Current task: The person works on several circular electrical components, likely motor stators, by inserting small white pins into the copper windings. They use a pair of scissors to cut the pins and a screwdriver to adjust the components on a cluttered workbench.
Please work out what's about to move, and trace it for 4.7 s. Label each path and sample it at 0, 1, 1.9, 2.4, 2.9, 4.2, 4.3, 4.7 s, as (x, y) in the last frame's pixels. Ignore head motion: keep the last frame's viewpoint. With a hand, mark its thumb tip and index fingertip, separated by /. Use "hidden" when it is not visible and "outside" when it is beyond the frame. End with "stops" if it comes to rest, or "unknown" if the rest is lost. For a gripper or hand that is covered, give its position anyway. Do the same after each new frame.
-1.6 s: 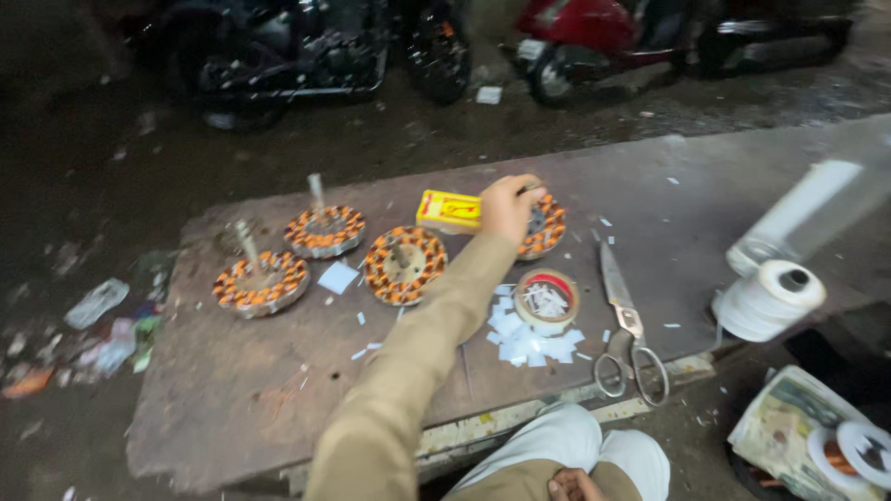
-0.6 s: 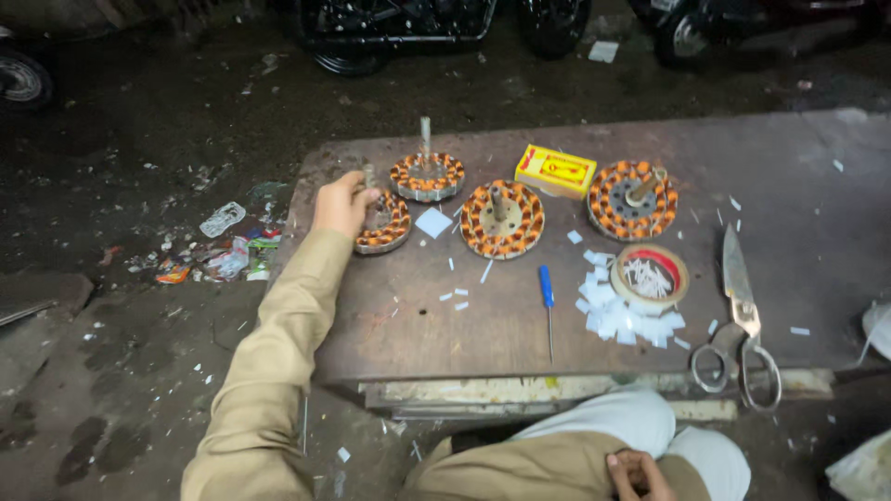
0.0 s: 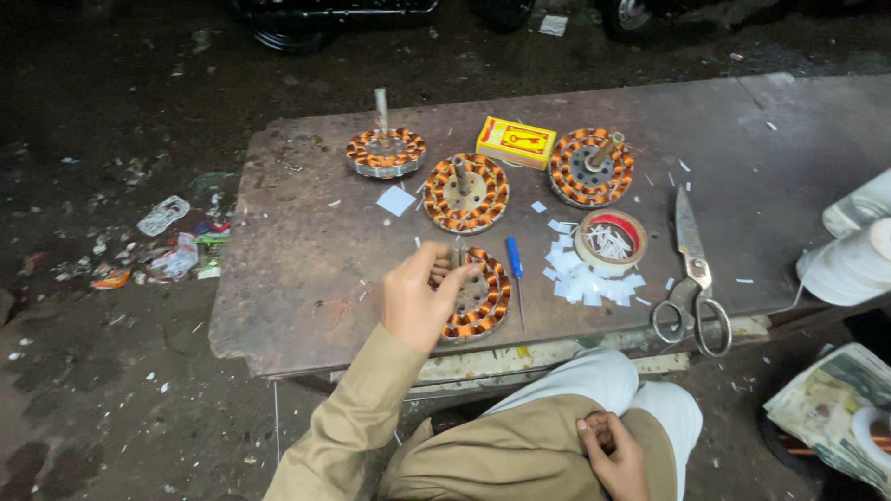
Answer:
large metal scissors: (695, 271) (695, 271) (695, 271) (700, 265) (704, 259) (634, 246) stops
left hand: (476, 268)/(451, 256) (475, 283)/(461, 263) (476, 331)/(443, 298) (496, 290)/(496, 281) (497, 195)/(501, 185) (520, 120)/(513, 117) (521, 122)/(512, 116) (527, 119)/(518, 116)
right hand: (571, 407)/(577, 407) (583, 403)/(588, 406) (470, 211)/(462, 176) (526, 238)/(531, 166) (681, 280)/(716, 265) (638, 314)/(694, 272) (636, 313)/(697, 275) (645, 311)/(682, 259)

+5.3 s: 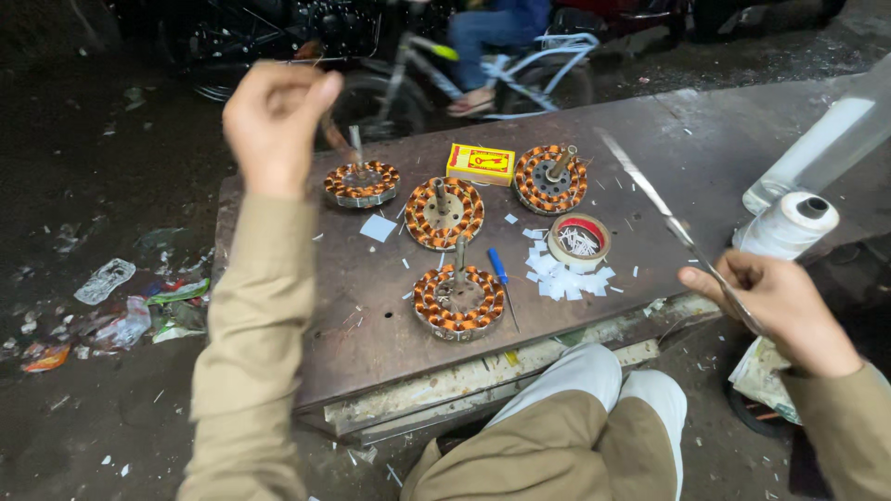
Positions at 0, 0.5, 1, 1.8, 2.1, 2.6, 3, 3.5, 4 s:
large metal scissors: (679, 231) (675, 259) (646, 233) stops
small white sleeve pin: hidden hidden hidden hidden hidden (581, 232) (580, 265) (582, 354) (558, 350)
left hand: (338, 80)/(318, 78) (343, 265)/(350, 264) (463, 334)/(457, 327) (468, 362)/(462, 348) (434, 365)/(424, 343) (459, 345)/(443, 328) (474, 355)/(476, 344) (513, 369)/(509, 355) (520, 371)/(514, 355)
right hand: (682, 277)/(732, 304) (651, 277)/(691, 303) (604, 298)/(607, 289) (602, 263)/(603, 256) (558, 252)/(575, 243) (584, 244)/(595, 239) (583, 282)/(583, 257) (573, 361)/(567, 344) (560, 359)/(538, 348)

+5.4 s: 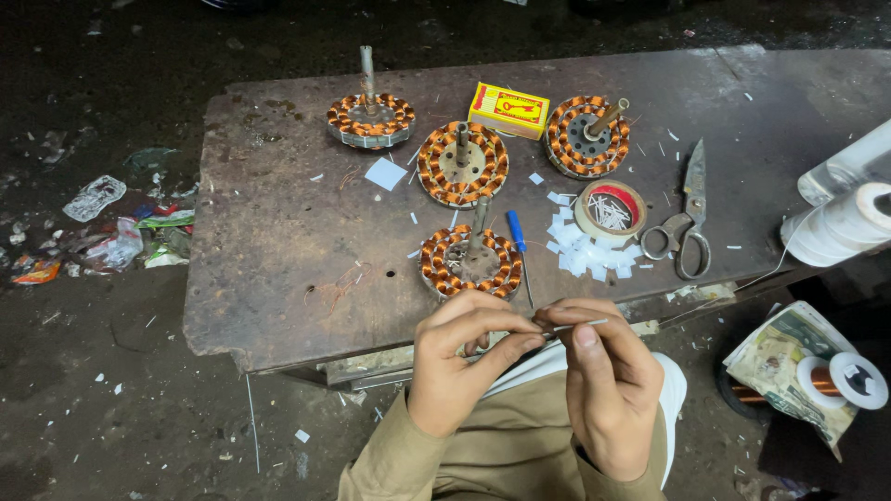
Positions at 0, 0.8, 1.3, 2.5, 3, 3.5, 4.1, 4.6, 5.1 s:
small white sleeve pin: (578, 324) (544, 313) (575, 314) (552, 311) (540, 304) (582, 301) (595, 304) stops
left hand: (535, 342)/(530, 324) (519, 325)/(506, 304) (526, 328)/(523, 315) (518, 322)/(511, 311) (485, 314)/(490, 302) (522, 329)/(519, 313) stops
right hand: (583, 334)/(558, 323) (543, 325)/(527, 310) (580, 326)/(555, 308) (553, 321)/(536, 307) (532, 312)/(522, 302) (594, 313)/(568, 298) (603, 317)/(578, 298) (598, 319)/(576, 303) (604, 321)/(584, 307)

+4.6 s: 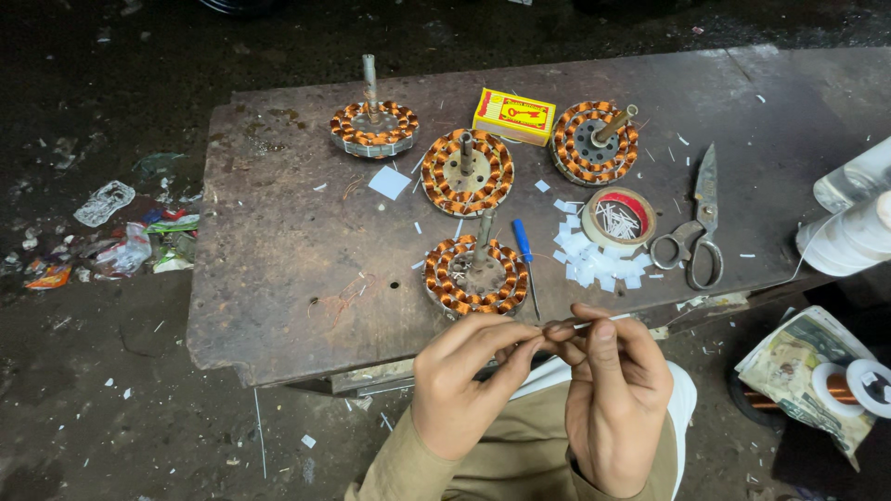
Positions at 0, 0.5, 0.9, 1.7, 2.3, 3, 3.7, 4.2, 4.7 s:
small white sleeve pin: (601, 320) (605, 320) (597, 321) (548, 321) (534, 330) (506, 318) (480, 306) (480, 306) hidden
small white sleeve pin: hidden hidden hidden hidden hidden hidden hidden (635, 202) (596, 219)
left hand: (531, 344)/(527, 327) (533, 347)/(531, 327) (533, 347)/(531, 328) (515, 332)/(516, 308) (506, 335)/(506, 317) (481, 331)/(476, 300) (480, 290)/(477, 282) (485, 283)/(493, 274) (503, 294)/(512, 281)
right hand: (606, 331)/(583, 315) (612, 333)/(591, 319) (602, 333)/(584, 319) (543, 331)/(533, 321) (561, 335)/(568, 331) (599, 316)/(604, 313) (608, 226)/(623, 217) (638, 217)/(645, 220) (604, 292)/(597, 284)

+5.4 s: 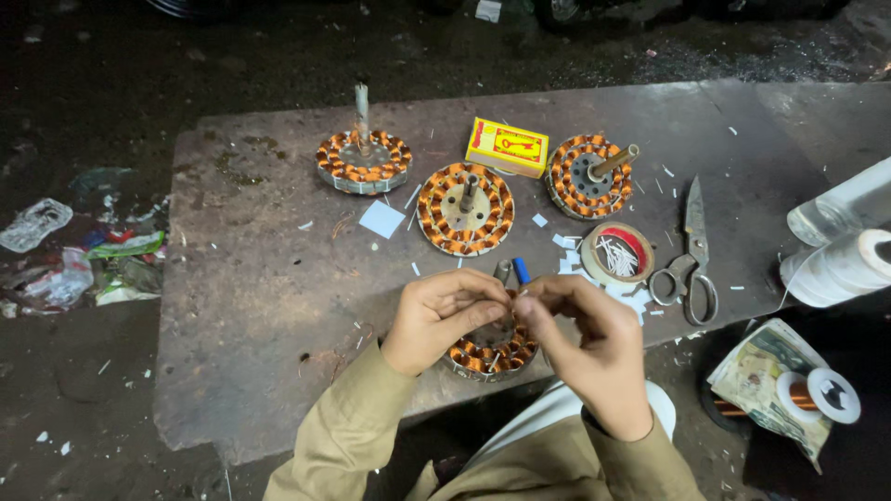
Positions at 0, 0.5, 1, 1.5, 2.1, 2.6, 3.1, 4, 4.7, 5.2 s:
small white sleeve pin: (518, 292) (561, 320) (614, 346) (608, 353) (609, 351) (577, 336) (552, 328) hidden hidden hidden
left hand: (493, 314)/(501, 296) (498, 317)/(503, 303) (560, 350)/(556, 335) (562, 352)/(552, 338) (564, 352)/(555, 336) (556, 361)/(550, 326) (528, 339)/(535, 308) (521, 362)/(521, 345) (421, 262)/(443, 255) (484, 386)/(463, 351)
right hand: (525, 307)/(528, 294) (571, 327)/(577, 308) (619, 354)/(640, 348) (613, 360)/(631, 355) (612, 356)/(632, 351) (580, 344)/(589, 331) (550, 337)/(556, 326) (547, 327)/(569, 319) (609, 266)/(618, 262) (617, 251)/(627, 249)

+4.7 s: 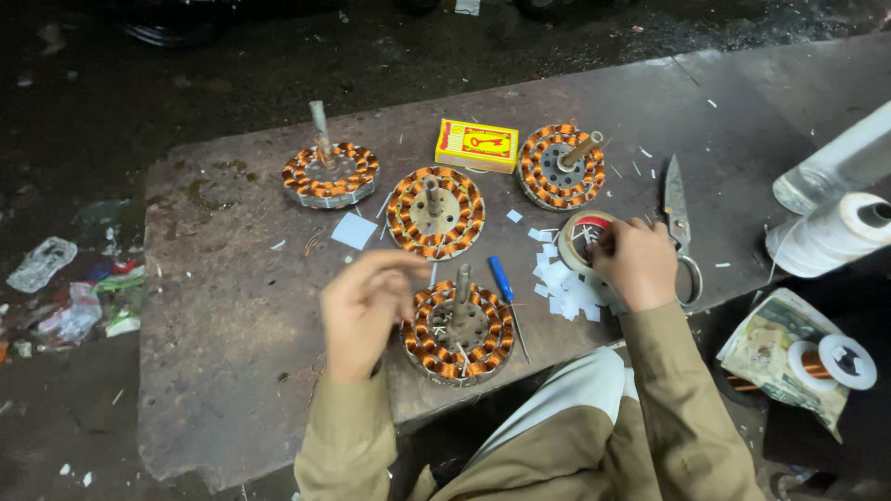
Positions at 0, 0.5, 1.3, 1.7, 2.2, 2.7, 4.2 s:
small white sleeve pin: hidden hidden (612, 293) (575, 335) (572, 350) (559, 352) hidden
left hand: (395, 269)/(416, 260) (472, 387)/(447, 354) (451, 346)/(446, 337) (519, 362)/(514, 350) (537, 372)/(536, 355) (533, 371)/(531, 355) (515, 395)/(499, 346)
right hand: (597, 252)/(606, 246) (602, 236)/(611, 233) (613, 314)/(615, 301) (578, 347)/(580, 327) (582, 362)/(583, 342) (567, 366)/(568, 345) (526, 356)/(535, 350)

